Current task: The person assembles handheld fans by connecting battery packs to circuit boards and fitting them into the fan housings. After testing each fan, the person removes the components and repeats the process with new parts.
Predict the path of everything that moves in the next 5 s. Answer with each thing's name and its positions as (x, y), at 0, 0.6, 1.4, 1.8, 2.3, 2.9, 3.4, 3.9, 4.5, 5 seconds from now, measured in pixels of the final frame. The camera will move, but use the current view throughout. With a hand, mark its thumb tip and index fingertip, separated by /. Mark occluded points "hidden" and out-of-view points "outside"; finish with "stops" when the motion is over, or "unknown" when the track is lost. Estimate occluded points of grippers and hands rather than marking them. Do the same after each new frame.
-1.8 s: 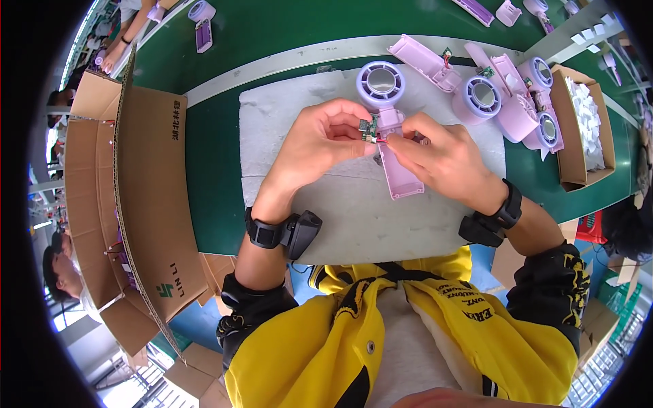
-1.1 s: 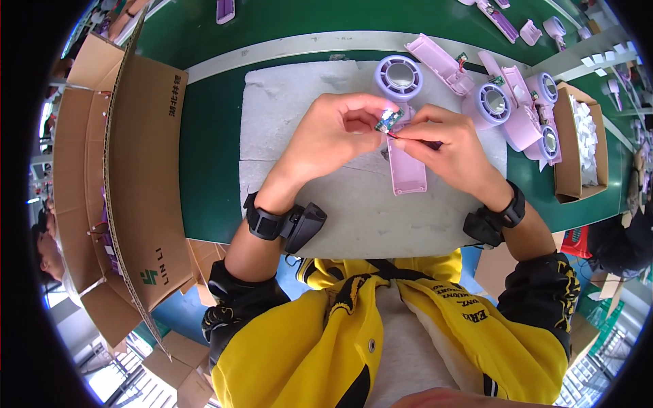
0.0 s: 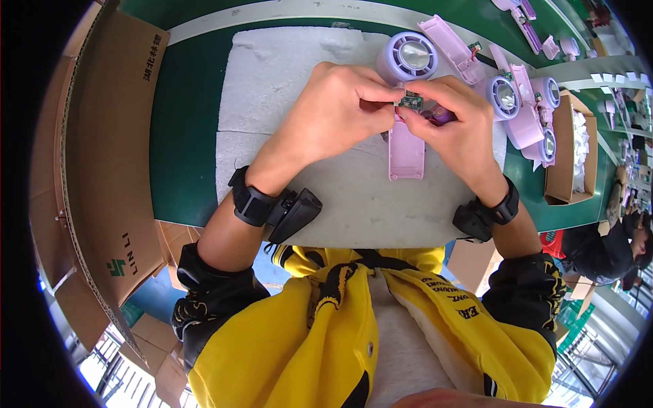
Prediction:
lilac handheld fan housing: (408, 122) (405, 123) (403, 123) (402, 121) (384, 92) stops
small green circuit board: (410, 102) (399, 99) (399, 106) (398, 105) (389, 102) (376, 96) (382, 91) (390, 89) (386, 80) (385, 89)
purple battery pack: (441, 115) (445, 113) (441, 121) (437, 119) (430, 125) (414, 114) (416, 109) (419, 108) (428, 108) (434, 150)
left hand: (388, 113)/(399, 95) (394, 118)/(401, 91) (394, 120)/(397, 95) (391, 105)/(402, 92) (372, 100)/(395, 93) (359, 109)/(386, 92) (368, 105)/(393, 88) (379, 101)/(399, 84) (371, 93)/(394, 75) (376, 101)/(394, 80)
right hand: (406, 111)/(408, 86) (410, 106)/(413, 88) (412, 114)/(414, 97) (409, 109)/(413, 94) (418, 135)/(422, 107) (428, 130)/(434, 126) (435, 121)/(438, 120) (434, 120)/(439, 116) (504, 48)/(509, 30) (433, 149)/(411, 87)

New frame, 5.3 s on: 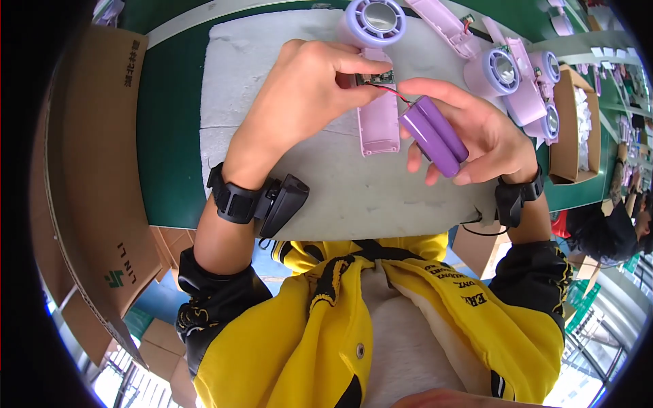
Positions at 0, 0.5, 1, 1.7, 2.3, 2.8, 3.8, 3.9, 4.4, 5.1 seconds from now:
lilac handheld fan housing: (377, 73) (377, 73) (377, 73) (377, 73) (379, 71) (378, 74) outside stops
small green circuit board: (375, 78) (381, 80) (386, 79) (389, 77) (381, 75) (379, 78) hidden hidden hidden hidden
purple battery pack: (435, 136) (418, 132) (383, 125) (382, 119) (379, 115) (380, 125) outside stops
lilac handheld fan housing: (465, 45) (465, 45) (465, 45) (465, 45) (465, 45) (465, 45) (465, 45) (465, 45) (471, 48) (369, 80)
small green circuit board: (467, 20) (467, 20) (467, 20) (467, 20) (467, 20) (467, 20) (467, 20) (467, 20) (422, 45) (343, 100)
left hand: (369, 89)/(384, 66) (364, 89)/(383, 67) (365, 87)/(388, 65) (366, 84)/(390, 67) (376, 109)/(389, 71) (378, 110)/(387, 72) (317, 39)/(309, 16) (306, 40)/(300, 19) (269, 38)/(269, 27) (241, 213)/(241, 156)
right hand: (459, 180)/(401, 81) (435, 176)/(399, 88) (394, 158)/(386, 100) (395, 148)/(408, 130) (384, 146)/(396, 105) (385, 151)/(377, 89) (379, 104)/(371, 86) (374, 104)/(369, 88) (395, 54)/(390, 26) (397, 88)/(393, 95)

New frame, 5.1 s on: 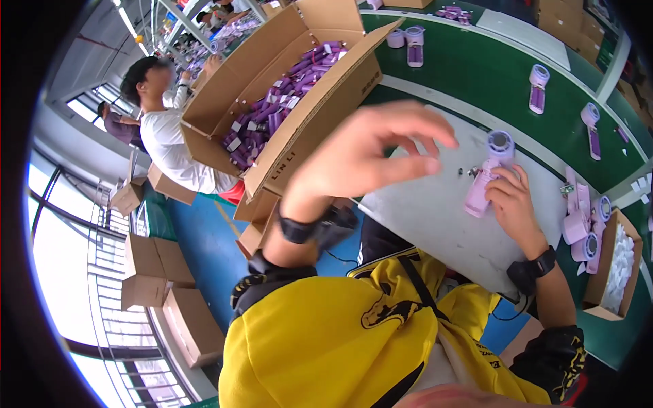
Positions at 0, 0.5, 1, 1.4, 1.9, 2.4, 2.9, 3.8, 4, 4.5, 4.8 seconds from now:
lilac handheld fan housing: (489, 172) (485, 169) (483, 170) (482, 171) (480, 169) (478, 169) (481, 169) (480, 169) (481, 170) (478, 168) (475, 167)
left hand: (434, 156)/(450, 138) (253, 15)/(252, 7) (262, 112)/(253, 93) (268, 108)/(262, 102) (265, 102)/(255, 107) (261, 103)/(257, 99) (259, 98)/(257, 96) (254, 92)/(255, 94) (261, 89)/(264, 93) (259, 84)/(262, 84) (254, 77)/(261, 81)
right hand: (499, 195)/(495, 196) (490, 199)/(489, 200) (489, 201)/(486, 202) (490, 202)/(487, 203) (485, 200)/(482, 202) (483, 199)/(480, 202) (484, 200)/(481, 203) (484, 201)/(482, 205) (486, 203)/(483, 205) (480, 200)/(479, 203) (476, 197)/(476, 201)

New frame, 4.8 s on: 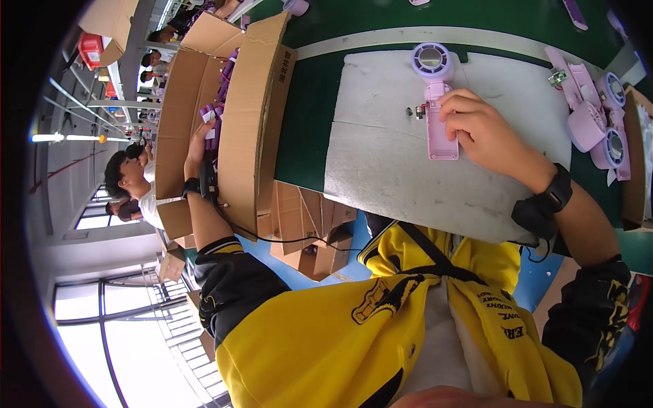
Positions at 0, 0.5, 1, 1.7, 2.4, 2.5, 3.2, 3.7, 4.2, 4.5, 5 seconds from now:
lilac handheld fan housing: (438, 101) (426, 99) (415, 95) (406, 91) (469, 86) stops
small green circuit board: (420, 111) (420, 111) (420, 111) (420, 111) (420, 111) (420, 111) (443, 92) (447, 95) (452, 104) (456, 111) (456, 109)
bunch of purple battery packs: (210, 116) (170, 135) (173, 140) (298, 87) (324, 81) stops
purple battery pack: hidden hidden hidden hidden (441, 109) (442, 97) (494, 84) (509, 97) (491, 138) (488, 147) (487, 148)
left hand: (211, 121)/(220, 118) (158, 124)/(167, 119) (164, 149)/(178, 131) (300, 78)/(287, 87) (439, 126)/(445, 90) (419, 120)/(411, 77) (446, 120)/(444, 88) (448, 120)/(465, 105) (454, 129)/(461, 112) (456, 137)/(464, 120) (454, 130)/(474, 116)
right hand: (461, 130)/(461, 135) (439, 134)/(440, 136) (419, 129)/(419, 130) (406, 131)/(400, 124) (433, 86)/(428, 83) (435, 78)/(437, 77) (480, 77)/(494, 65) (490, 98)/(500, 86) (480, 127)/(484, 116) (479, 138)/(480, 126) (482, 143)/(481, 128)

